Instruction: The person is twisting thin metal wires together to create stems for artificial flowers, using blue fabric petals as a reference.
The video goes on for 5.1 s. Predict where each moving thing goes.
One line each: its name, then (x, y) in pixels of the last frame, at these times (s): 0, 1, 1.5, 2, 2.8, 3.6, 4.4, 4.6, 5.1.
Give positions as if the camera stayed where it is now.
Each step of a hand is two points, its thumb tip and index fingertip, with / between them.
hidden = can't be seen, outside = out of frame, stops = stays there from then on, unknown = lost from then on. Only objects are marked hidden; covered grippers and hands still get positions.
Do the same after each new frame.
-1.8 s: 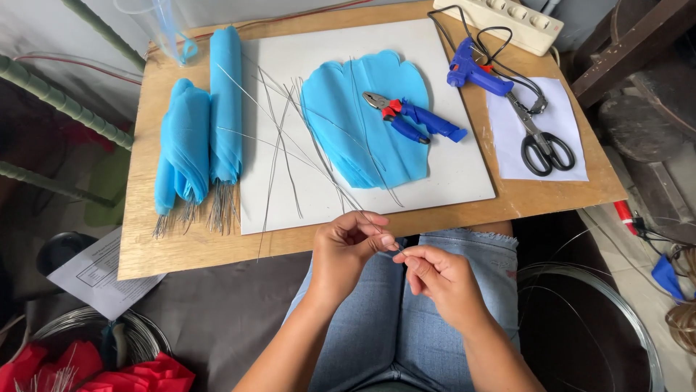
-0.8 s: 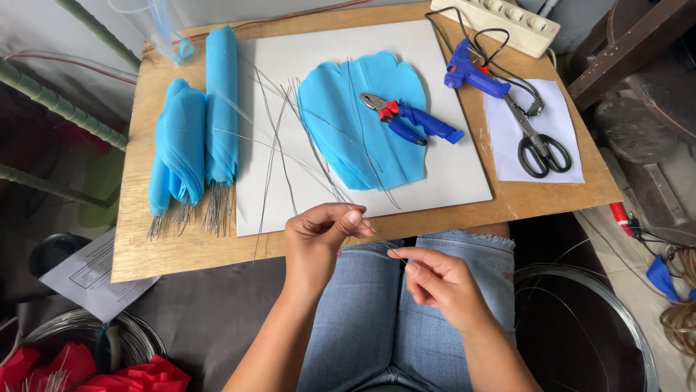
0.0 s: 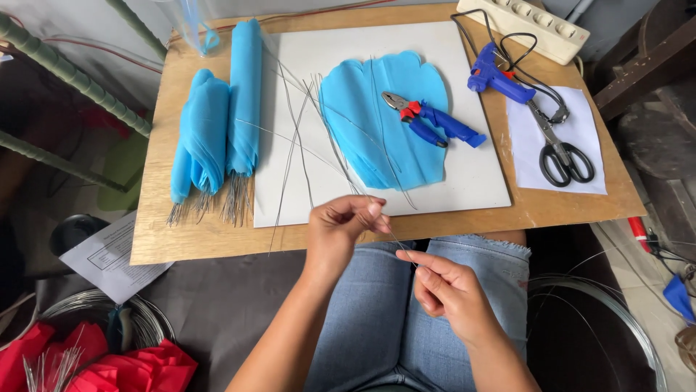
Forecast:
thin metal wire: (368, 207) (406, 216) (457, 196) (488, 184) (489, 175) (519, 178) (406, 232) (401, 242) (412, 216)
thin metal wire: (346, 120) (346, 120) (346, 120) (346, 120) (343, 130) (388, 57) (387, 208) (382, 202) (389, 210)
left hand: (378, 207)/(383, 205) (429, 244)/(427, 246) (419, 216)/(423, 220) (332, 137)/(335, 131) (336, 119)/(335, 127) (377, 50)/(384, 53) (394, 218)/(397, 212) (379, 205)/(383, 202) (385, 205)/(390, 206)
right hand: (420, 272)/(400, 252) (455, 278)/(442, 260) unknown

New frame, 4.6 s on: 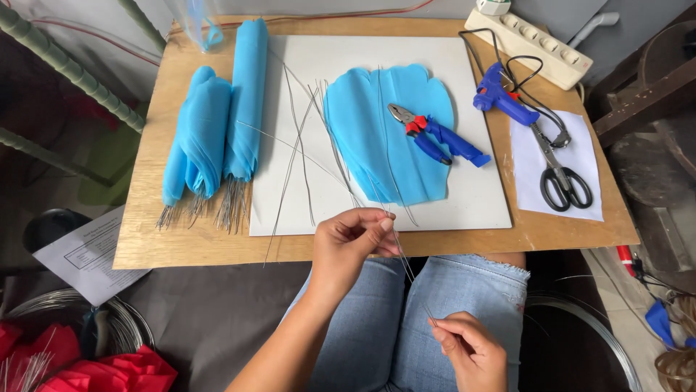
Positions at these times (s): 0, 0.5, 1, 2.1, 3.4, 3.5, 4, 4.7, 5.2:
thin metal wire: (406, 261) (415, 234) (417, 226) (413, 225) (411, 230) (411, 231) (412, 230) (404, 228) (397, 234)
thin metal wire: (386, 218) (392, 226) (405, 244) (402, 241) (387, 230) (387, 231) (397, 235) (394, 230) (384, 225)
left hand: (388, 224)/(391, 220) (393, 224)/(397, 224) (419, 247)/(418, 249) (403, 233)/(405, 238) (387, 213)/(389, 223) (386, 213)/(389, 224) (401, 231)/(402, 221) (397, 217)/(396, 212) (385, 227)/(383, 221)
right hand: (437, 332)/(433, 324) (445, 309)/(440, 306) (439, 291)/(439, 285) (434, 293)/(432, 282) (425, 293)/(419, 287) (425, 293)/(420, 286) (424, 290)/(418, 284) (409, 277)/(406, 269) (407, 289)/(404, 281)

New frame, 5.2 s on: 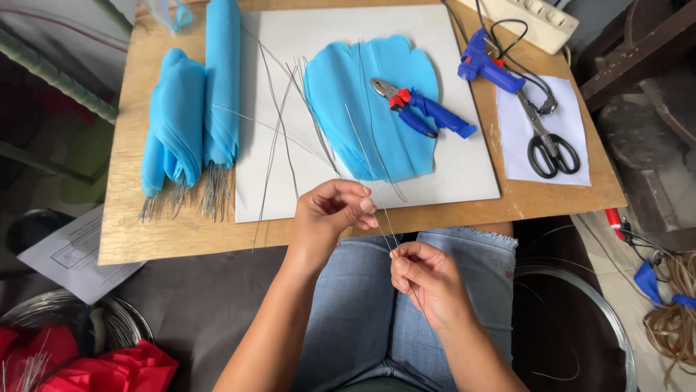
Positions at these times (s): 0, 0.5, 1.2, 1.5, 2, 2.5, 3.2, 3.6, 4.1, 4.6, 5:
thin metal wire: (384, 209) (366, 209) (368, 207) (366, 207) (373, 205) (379, 203) (371, 181) (371, 177) (380, 181) (405, 189) (377, 216)
thin metal wire: (372, 201) (335, 183) (356, 202) (357, 206) (363, 204) (366, 200) (360, 193) (360, 195) (362, 193) (347, 197) (367, 217)
left hand: (369, 201)/(367, 195) (301, 146)/(303, 144) (342, 180)/(342, 170) (341, 181)/(343, 178) (356, 175)/(354, 174) (365, 182)/(366, 183) (385, 214)/(384, 217) (386, 212)/(386, 214) (377, 210)/(379, 208) (335, 179)/(334, 175) (357, 204)/(358, 199)
right hand: (397, 263)/(393, 256) (401, 279)/(397, 272) (397, 276)/(392, 269) (395, 277)/(391, 271) (398, 272)/(393, 268) (401, 263)/(399, 258) (396, 243)/(399, 233) (395, 239)/(398, 234) (397, 241)/(399, 236) (422, 250)/(417, 245) (402, 270)/(399, 269)

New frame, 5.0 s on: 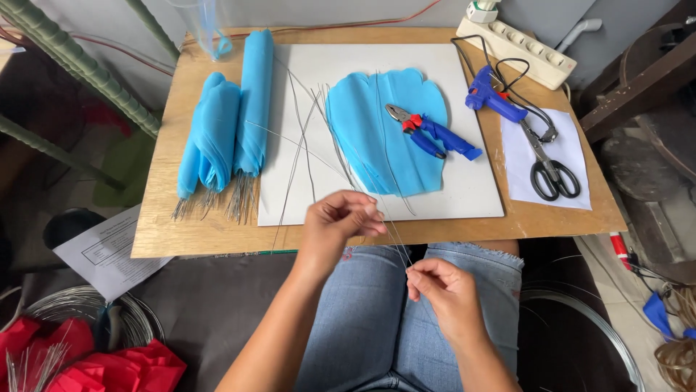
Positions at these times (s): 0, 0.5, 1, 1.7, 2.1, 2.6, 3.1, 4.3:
thin metal wire: (389, 223) (382, 228) (380, 230) (375, 231) (370, 211) (416, 252) (433, 271) (349, 211)
thin metal wire: (381, 223) (378, 226) (377, 228) (364, 221) (332, 201) (378, 251) (416, 272) (360, 198)
left hand: (373, 209)/(374, 205) (366, 204)/(365, 196) (370, 208)/(367, 198) (347, 189)/(347, 186) (283, 167)/(279, 163) (286, 290)/(289, 257) (375, 283)/(364, 232) (369, 221)/(372, 218)
right hand: (411, 276)/(408, 275) (404, 286)/(404, 282) (401, 288)/(400, 283) (402, 288)/(402, 285) (423, 295)/(422, 285) (464, 260)/(462, 252) (468, 271)/(466, 262) (393, 256)/(399, 256)

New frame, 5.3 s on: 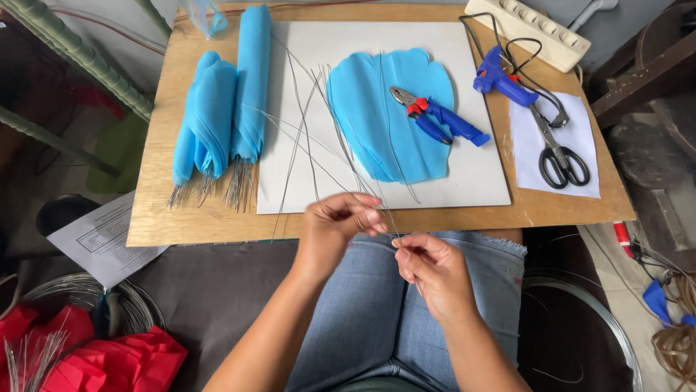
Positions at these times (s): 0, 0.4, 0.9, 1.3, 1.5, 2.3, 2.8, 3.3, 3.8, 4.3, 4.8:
thin metal wire: (348, 191) (352, 188) (347, 185) (346, 187) (345, 186) (350, 187) (346, 192) (338, 189) (350, 191) (365, 197) (392, 184)
thin metal wire: (364, 191) (370, 188) (374, 187) (367, 191) (366, 192) (369, 193) (370, 198) (361, 200) (367, 202) (352, 197) (360, 178)
left hand: (380, 213)/(379, 203) (374, 201)/(376, 194) (370, 196)/(373, 186) (378, 205)/(380, 215) (370, 195)/(373, 205) (381, 215)/(385, 211) (375, 218)/(383, 218) (359, 209)/(375, 214) (364, 207)/(377, 207) (337, 176)/(347, 175) (353, 145)/(359, 148)
right hand: (399, 254)/(399, 246) (401, 255)/(400, 249) (402, 256)/(403, 250) (398, 253)/(396, 253) (395, 255)/(392, 254) (395, 251)/(392, 248) (395, 255)/(392, 251) (393, 264)/(393, 264) (395, 267)/(392, 264) (398, 264)/(397, 260) (401, 241)/(403, 239)

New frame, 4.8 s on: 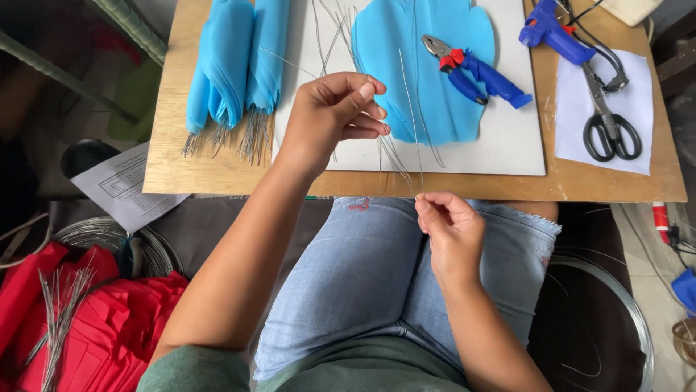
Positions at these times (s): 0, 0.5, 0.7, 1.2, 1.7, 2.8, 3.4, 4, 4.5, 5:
thin metal wire: (414, 142) (424, 138) (427, 132) (424, 134) (421, 142) (422, 157) (407, 132) (397, 152) (392, 152) (388, 158)
thin metal wire: (381, 131) (400, 132) (408, 137) (406, 133) (403, 135) (398, 129) (401, 132) (390, 149) (385, 148) (383, 154)
left hand: (376, 90)/(382, 96) (406, 135)/(411, 140) (416, 146)/(417, 149) (416, 147)/(417, 149) (405, 129)/(407, 131) (393, 84)/(390, 88) (408, 148)/(413, 149) (377, 113)/(383, 110) (374, 102)/(378, 99) (369, 106)/(373, 103)
right hand: (419, 203)/(422, 201) (422, 190)/(427, 190) (424, 186)/(429, 189) (422, 186)/(424, 189) (421, 202)/(418, 198) (430, 235)/(427, 232) (421, 189)/(421, 185) (414, 226)/(412, 228) (413, 226)/(412, 223) (406, 230)/(407, 226)

